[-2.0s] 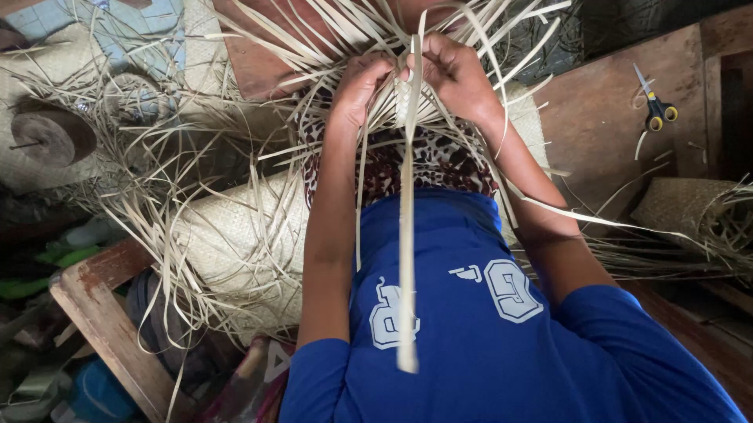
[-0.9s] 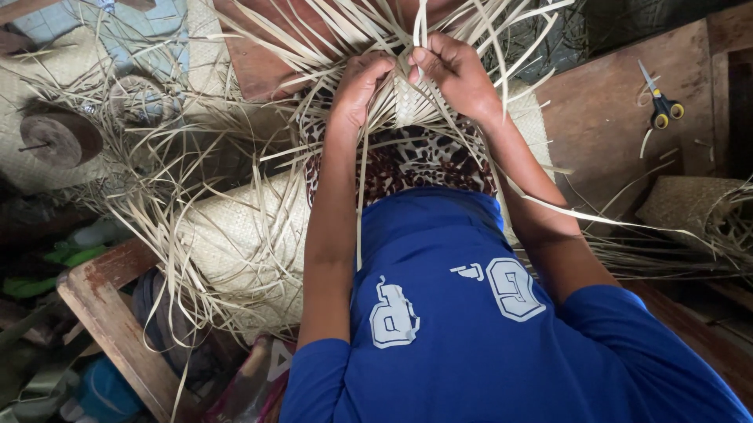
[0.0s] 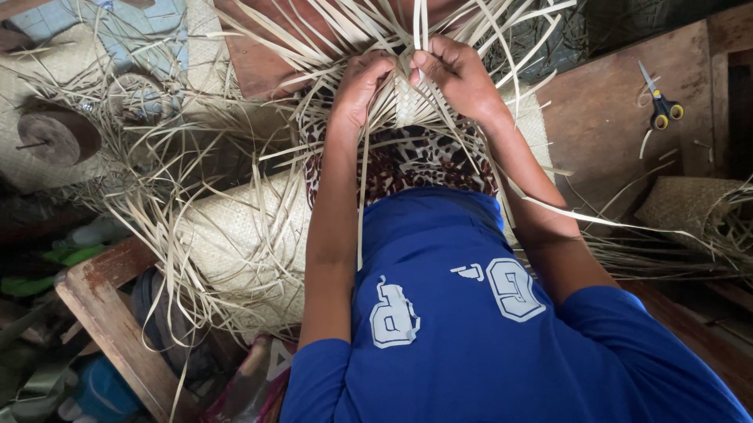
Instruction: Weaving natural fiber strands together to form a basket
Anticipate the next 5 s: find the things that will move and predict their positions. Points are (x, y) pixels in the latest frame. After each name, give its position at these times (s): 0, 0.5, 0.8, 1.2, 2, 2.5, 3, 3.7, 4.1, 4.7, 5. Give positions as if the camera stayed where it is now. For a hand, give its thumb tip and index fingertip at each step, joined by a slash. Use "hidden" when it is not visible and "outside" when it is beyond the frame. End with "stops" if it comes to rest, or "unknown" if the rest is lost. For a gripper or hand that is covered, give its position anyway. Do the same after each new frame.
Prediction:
partly woven fiber basket: (409, 94) (411, 93) (413, 94) (414, 93) (421, 88) (427, 87) (432, 89) (432, 95) (434, 96) (439, 99) (445, 99)
left hand: (394, 66)/(396, 72) (396, 65)/(395, 73) (396, 67)/(397, 73) (396, 65)/(396, 68) (406, 69)/(408, 72) (403, 78)/(408, 84) (406, 75)/(413, 72) (414, 90)/(417, 95) (419, 90)/(422, 88) (429, 101)/(435, 96) (427, 100)/(428, 112)
right hand: (413, 57)/(410, 72) (417, 55)/(412, 66) (419, 58)/(415, 74) (429, 58)/(423, 68) (447, 152)/(417, 138) (455, 144)/(441, 142) (461, 163)/(458, 173) (431, 99)/(431, 97) (452, 92)/(448, 64) (464, 76)/(430, 83) (442, 65)/(440, 51)

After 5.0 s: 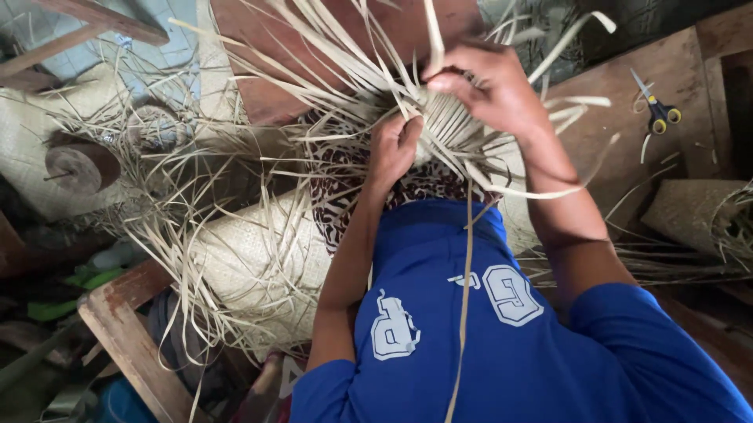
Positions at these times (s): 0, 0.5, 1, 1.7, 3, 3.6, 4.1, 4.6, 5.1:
partly woven fiber basket: (433, 118) (428, 122) (430, 120) (433, 120) (423, 113) (425, 110) (414, 119) (414, 117) (408, 118)
left hand: (419, 119)/(420, 130) (412, 115)/(419, 111) (425, 119)/(421, 117) (418, 105)/(411, 96) (401, 117)/(401, 106) (404, 131)/(408, 129) (398, 134)/(396, 144) (398, 134)/(400, 127) (396, 124)/(395, 110)
right hand: (425, 88)/(423, 75) (425, 107)/(433, 109) (425, 148)/(412, 132) (416, 97)/(413, 94) (426, 107)/(419, 109) (399, 29)/(396, 42) (393, 111)/(397, 118) (397, 131)/(383, 82) (384, 112)/(384, 126)

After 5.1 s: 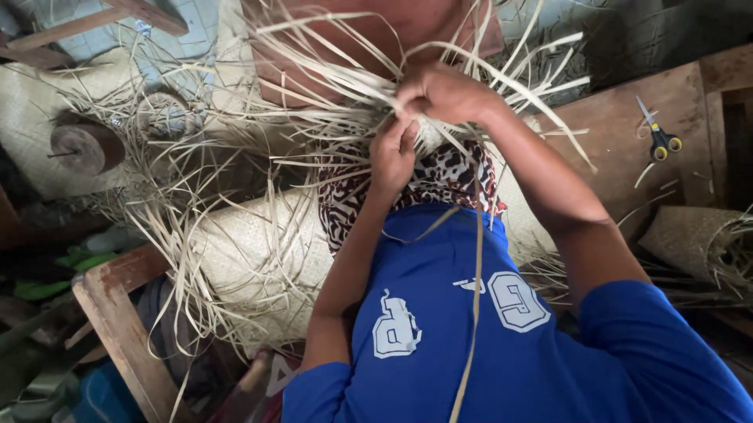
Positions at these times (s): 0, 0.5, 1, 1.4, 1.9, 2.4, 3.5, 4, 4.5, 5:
left hand: (414, 125)/(414, 112) (417, 125)/(417, 115) (418, 122)/(417, 116) (420, 122)/(421, 119) (423, 120)/(426, 120) (420, 119)/(424, 116) (403, 118)/(408, 125) (396, 118)/(401, 122) (400, 121)/(407, 120) (411, 122)/(416, 119)
right hand: (404, 111)/(403, 125) (413, 114)/(409, 112) (426, 106)/(428, 102) (429, 103)/(439, 105) (430, 104)/(439, 103) (434, 105)/(428, 113) (423, 122)/(409, 128) (424, 99)/(411, 107) (420, 116)/(405, 117) (417, 115)/(416, 115)

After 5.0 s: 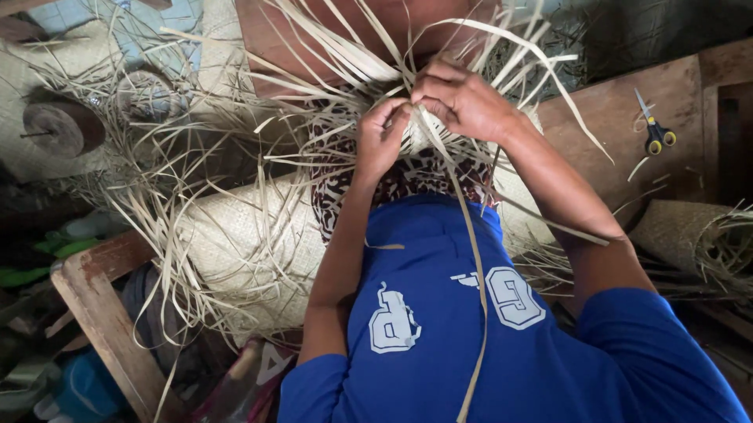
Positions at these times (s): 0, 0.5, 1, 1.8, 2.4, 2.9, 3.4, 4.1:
left hand: (410, 111)/(415, 107) (411, 129)/(422, 117) (413, 120)/(416, 129) (417, 122)/(422, 125) (421, 126)/(422, 119) (408, 116)/(419, 110) (416, 109)/(421, 110) (420, 118)/(425, 113)
right hand: (416, 104)/(415, 103) (422, 84)/(419, 78) (428, 94)/(419, 92) (437, 93)/(428, 87) (415, 95)/(412, 100) (430, 128)/(428, 126) (435, 157)/(436, 159) (425, 119)/(417, 115)

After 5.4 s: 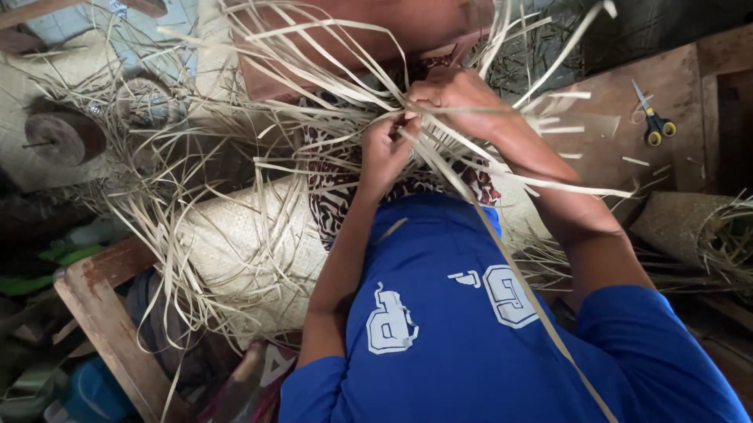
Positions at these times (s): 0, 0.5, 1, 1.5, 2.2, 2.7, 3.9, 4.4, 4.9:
partly woven fiber basket: (431, 120) (430, 120) (431, 120) (429, 119) (427, 117) (414, 116) (425, 86) (405, 60) outside
left hand: (418, 123)/(421, 121) (410, 131)/(414, 118) (414, 125)/(413, 118) (413, 125)/(414, 117) (414, 125)/(412, 119) (383, 92)/(386, 89) (400, 79)/(400, 79) (384, 28)/(383, 49) outside
right hand: (413, 101)/(413, 109) (406, 115)/(408, 112) (413, 96)/(415, 115) (427, 103)/(415, 108) (426, 123)/(426, 110) (431, 140)/(431, 141) (545, 215)/(527, 204) (404, 122)/(416, 19) outside

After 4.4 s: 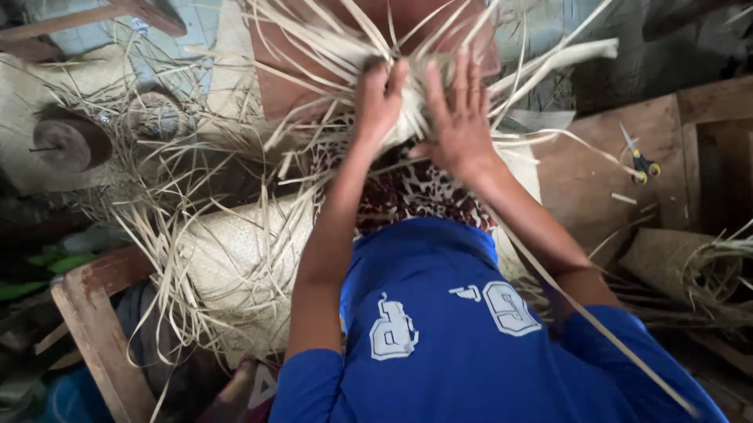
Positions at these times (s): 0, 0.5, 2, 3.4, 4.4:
partly woven fiber basket: (419, 94) outside (402, 21) (396, 22) (391, 32)
left hand: (401, 65)/(398, 82) outside (399, 40)/(391, 43) unknown
right hand: (414, 149)/(433, 59) outside outside (404, 35)/(381, 32) (392, 34)/(383, 23)

